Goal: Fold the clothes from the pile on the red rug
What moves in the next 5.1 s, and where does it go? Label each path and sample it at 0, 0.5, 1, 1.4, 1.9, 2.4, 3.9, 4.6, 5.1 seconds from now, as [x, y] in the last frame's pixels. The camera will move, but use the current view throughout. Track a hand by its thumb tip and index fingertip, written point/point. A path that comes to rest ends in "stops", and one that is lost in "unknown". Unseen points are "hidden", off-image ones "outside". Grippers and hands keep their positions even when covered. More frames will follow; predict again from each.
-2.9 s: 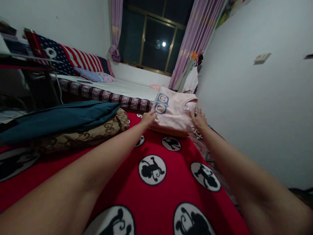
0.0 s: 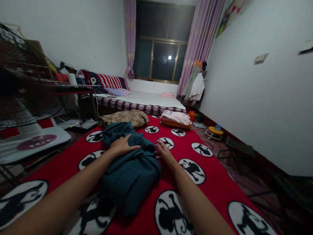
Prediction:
teal jacket: [130, 163] [145, 171] [155, 125] [154, 128] [152, 128] [164, 133] [173, 164] [175, 160] [168, 153]
left hand: [139, 144]/[131, 134] [155, 139]/[152, 136] unknown
right hand: [157, 144]/[156, 141] [181, 137]/[173, 139] [177, 137]/[174, 136] [165, 144]/[166, 138] [154, 128]/[162, 118] [181, 138]/[176, 135] [202, 149]/[204, 137] [165, 150]/[165, 150] unknown

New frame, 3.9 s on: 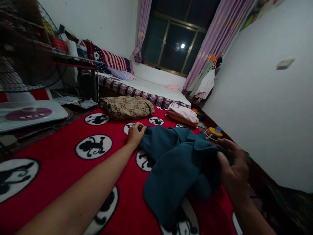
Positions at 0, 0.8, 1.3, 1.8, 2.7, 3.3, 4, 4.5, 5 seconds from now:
teal jacket: [181, 163] [181, 158] [175, 150] [168, 142] [159, 146] [161, 154] [162, 150] [154, 146] [154, 145]
left hand: [145, 127]/[144, 127] [148, 123]/[150, 128] [121, 116]/[126, 116] [141, 121]/[144, 124] [150, 113]/[147, 113] [169, 141]/[171, 133] [149, 110]/[151, 111] [122, 107]/[121, 107] [135, 122]/[131, 121]
right hand: [220, 154]/[223, 140] [170, 146]/[170, 146] unknown

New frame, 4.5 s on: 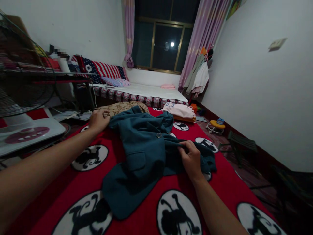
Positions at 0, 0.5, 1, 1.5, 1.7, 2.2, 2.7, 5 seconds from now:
teal jacket: [149, 149] [149, 148] [159, 148] [171, 147] [169, 144] [189, 133] [154, 153] [152, 149]
left hand: [113, 114]/[113, 114] [128, 128]/[125, 126] [167, 179]/[173, 180] [139, 140]/[141, 133] [146, 145]/[151, 135] [157, 141]/[164, 141] [126, 124]/[128, 123] [134, 106]/[133, 96]
right hand: [179, 146]/[177, 146] [179, 148]/[177, 146] [160, 148]/[159, 140] [199, 131]/[202, 120] [175, 162]/[159, 150] [221, 121]/[221, 120] [209, 155]/[212, 155] [202, 115]/[207, 109]

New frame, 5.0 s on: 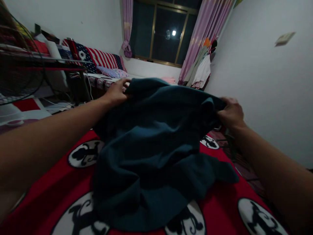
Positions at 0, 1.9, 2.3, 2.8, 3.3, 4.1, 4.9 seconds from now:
teal jacket: [154, 147] [161, 122] [159, 126] [156, 126] [160, 125] [160, 127] [165, 133]
left hand: [136, 101]/[135, 89] [130, 107]/[131, 105] [148, 152]/[154, 142] [126, 104]/[127, 106] [150, 128]/[150, 123] [146, 133]/[148, 126] [151, 138]/[145, 136]
right hand: [208, 112]/[213, 106] [207, 121]/[205, 120] [198, 141]/[187, 132] [206, 136]/[201, 135] [190, 129]/[186, 127] [194, 132]/[189, 124] [185, 165]/[192, 168]

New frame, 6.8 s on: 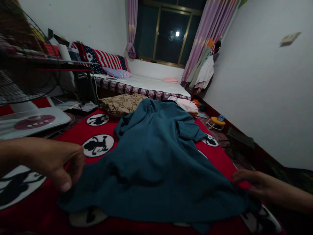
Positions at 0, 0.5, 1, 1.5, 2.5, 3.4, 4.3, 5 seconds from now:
teal jacket: [156, 160] [158, 157] [163, 153] [166, 151] [157, 147] stops
brown patterned garment: [122, 105] [122, 105] [122, 105] [122, 105] [127, 100] [127, 96] [127, 99] [127, 99]
left hand: [68, 181]/[77, 172] [125, 150]/[131, 144] [162, 136]/[163, 131] [166, 138]/[165, 129] [129, 108]/[132, 102] [130, 94]/[131, 91] [135, 123]/[134, 119] [127, 110]/[122, 106]
right hand: [240, 185]/[237, 180] [204, 161]/[198, 156] [187, 137]/[183, 129] [187, 125]/[188, 121] [166, 128]/[168, 125] [166, 129]/[167, 126] [165, 128]/[166, 125] [164, 128]/[165, 125]

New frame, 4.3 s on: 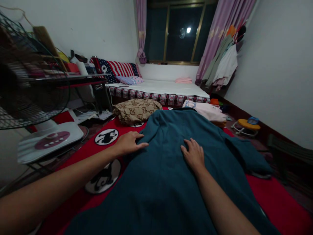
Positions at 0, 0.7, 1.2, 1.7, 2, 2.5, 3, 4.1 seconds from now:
teal jacket: [171, 170] [173, 169] [175, 169] [175, 176] [175, 176] [176, 182] stops
left hand: [145, 142]/[144, 135] [137, 124]/[131, 119] [123, 116]/[128, 112] [173, 151]/[171, 140] [167, 143]/[167, 139] [147, 135]/[140, 130] [143, 133]/[142, 133] [133, 183]/[135, 190]
right hand: [183, 146]/[184, 141] [181, 145]/[183, 141] [180, 145]/[178, 142] [182, 143]/[178, 140] [183, 146]/[179, 143] [232, 164]/[235, 161] [228, 165]/[227, 156] [180, 223]/[174, 215]

